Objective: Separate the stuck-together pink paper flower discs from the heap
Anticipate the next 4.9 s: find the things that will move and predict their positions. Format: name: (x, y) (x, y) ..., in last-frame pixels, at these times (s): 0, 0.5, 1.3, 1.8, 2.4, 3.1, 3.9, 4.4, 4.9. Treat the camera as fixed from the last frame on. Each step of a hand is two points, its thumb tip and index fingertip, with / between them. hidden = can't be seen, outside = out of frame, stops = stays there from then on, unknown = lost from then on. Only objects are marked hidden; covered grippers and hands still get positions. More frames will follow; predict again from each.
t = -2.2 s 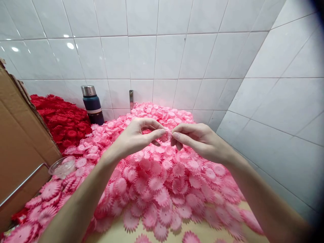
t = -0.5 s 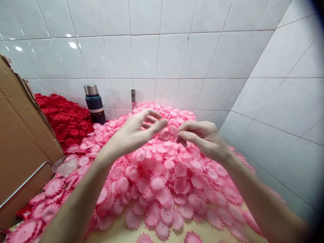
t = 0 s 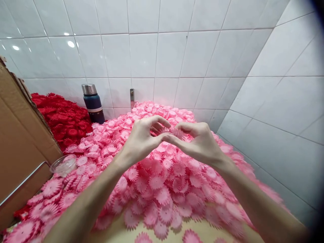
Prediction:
stack of pink paper flower discs: (173, 133) (182, 122) (172, 135) (167, 138) (167, 138) (173, 139) (176, 184) (175, 189) (175, 190)
left hand: (175, 133)/(171, 129) (170, 124)/(172, 119) (173, 137)/(172, 142) (169, 143)/(167, 145) (171, 142)/(166, 147) (175, 138)/(179, 132) (177, 188)/(175, 181) (179, 195)/(176, 184) (176, 191)/(173, 185)
right hand: (163, 139)/(175, 143) (184, 113)/(188, 125) (167, 139)/(179, 150) (167, 146)/(173, 149) (165, 141)/(170, 133) (173, 150)/(174, 154) (177, 197)/(177, 194) (176, 199)/(176, 197) (178, 198)/(179, 203)

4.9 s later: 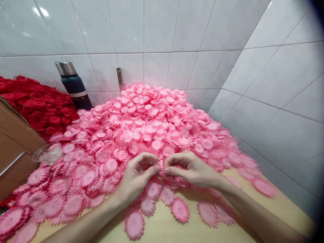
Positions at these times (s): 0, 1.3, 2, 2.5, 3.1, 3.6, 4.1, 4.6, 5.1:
stack of pink paper flower discs: (162, 167) (163, 168) (163, 169) (168, 167) (167, 171) (165, 170) (160, 163) (155, 158) (156, 153)
single pink paper flower disc: hidden hidden hidden hidden hidden hidden (175, 153) (172, 150) (171, 145)
left hand: (163, 167)/(160, 162) (164, 170)/(160, 164) (164, 172)/(160, 165) (160, 165)/(152, 164) (162, 171)/(169, 177) (162, 168)/(163, 175) (154, 163)/(155, 172) (146, 158)/(150, 165) (146, 156)/(150, 162)
right hand: (164, 173)/(166, 178) (164, 177)/(164, 177) (165, 177)/(165, 179) (178, 163)/(181, 166) (173, 172)/(174, 173) (171, 170)/(172, 172) (184, 154)/(185, 156) (179, 148)/(179, 150) (180, 137)/(179, 140)

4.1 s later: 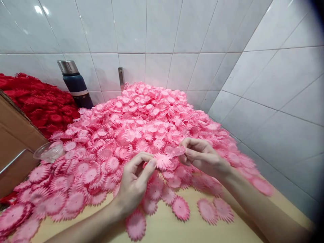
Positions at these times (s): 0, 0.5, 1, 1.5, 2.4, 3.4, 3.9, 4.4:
stack of pink paper flower discs: (162, 161) (157, 156) (159, 151) (159, 158) (164, 157) (166, 165) (157, 159) (165, 163)
single pink paper flower disc: (177, 152) (174, 148) (173, 144) hidden hidden hidden hidden hidden
left hand: (156, 161)/(157, 169) (148, 156)/(152, 163) (149, 154)/(152, 160) (160, 161)/(160, 163) (158, 161)/(160, 162) (165, 167)/(164, 168) (155, 162)/(156, 165) (161, 164)/(165, 163)
right hand: (185, 152)/(186, 154) (180, 146)/(180, 148) (181, 136)/(181, 139) (173, 149)/(171, 144) (180, 135)/(179, 141) (167, 159)/(176, 156) (185, 135)/(192, 139) (168, 165)/(162, 161)

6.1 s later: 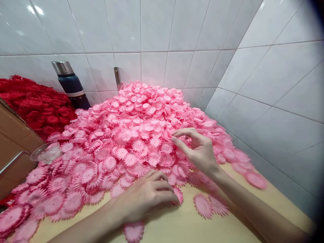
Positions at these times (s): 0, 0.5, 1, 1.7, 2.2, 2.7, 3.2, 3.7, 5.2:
stack of dark-edged pink paper flower discs: (177, 196) (159, 159) (161, 157) (159, 159) stops
left hand: (178, 208)/(184, 208) (155, 161)/(152, 159) (157, 162)/(157, 156) (156, 162)/(155, 161) (160, 167)/(157, 154) (158, 163)/(157, 155) (155, 160)/(154, 155) (154, 159)/(154, 154) (159, 164)/(157, 154)
right hand: (174, 139)/(174, 138) (165, 163)/(160, 154) (163, 161)/(165, 157) (164, 160)/(162, 157) (160, 164)/(157, 158) (160, 164)/(154, 157) (161, 174)/(160, 168) (163, 169)/(161, 166) (162, 164)/(161, 157)

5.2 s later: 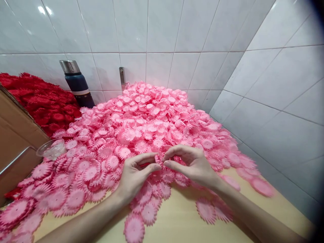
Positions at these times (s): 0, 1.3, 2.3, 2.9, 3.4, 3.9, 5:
stack of dark-edged pink paper flower discs: (160, 160) (164, 163) (164, 160) (165, 161) (163, 165) (163, 168) (156, 166)
left hand: (162, 165)/(160, 155) (167, 174)/(166, 159) (163, 166)/(161, 157) (165, 167)/(164, 158) (168, 171)/(167, 167) (162, 166)/(164, 168) (157, 165)/(155, 166)
right hand: (166, 165)/(165, 158) (165, 164)/(166, 161) (165, 166)/(164, 152) (165, 162)/(166, 154) (163, 165)/(171, 164) (161, 174)/(166, 168) (189, 131)/(197, 134)

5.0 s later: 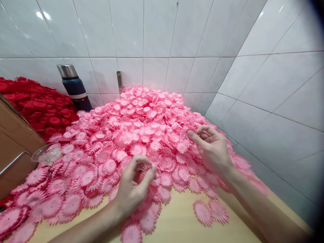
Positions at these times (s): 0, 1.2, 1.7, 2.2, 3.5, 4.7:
stack of dark-edged pink paper flower discs: (153, 169) (160, 169) (159, 166) (155, 165) (158, 165) (152, 162)
left hand: (155, 168)/(153, 169) (166, 175)/(164, 174) (154, 167)/(156, 171) (155, 167)/(153, 167) (156, 166)/(158, 169) (152, 164)/(152, 164)
right hand: (185, 134)/(193, 137) (157, 168)/(167, 167) (163, 160)/(168, 155) (177, 141)/(183, 139) (161, 173)/(165, 163) (171, 146)/(176, 145)

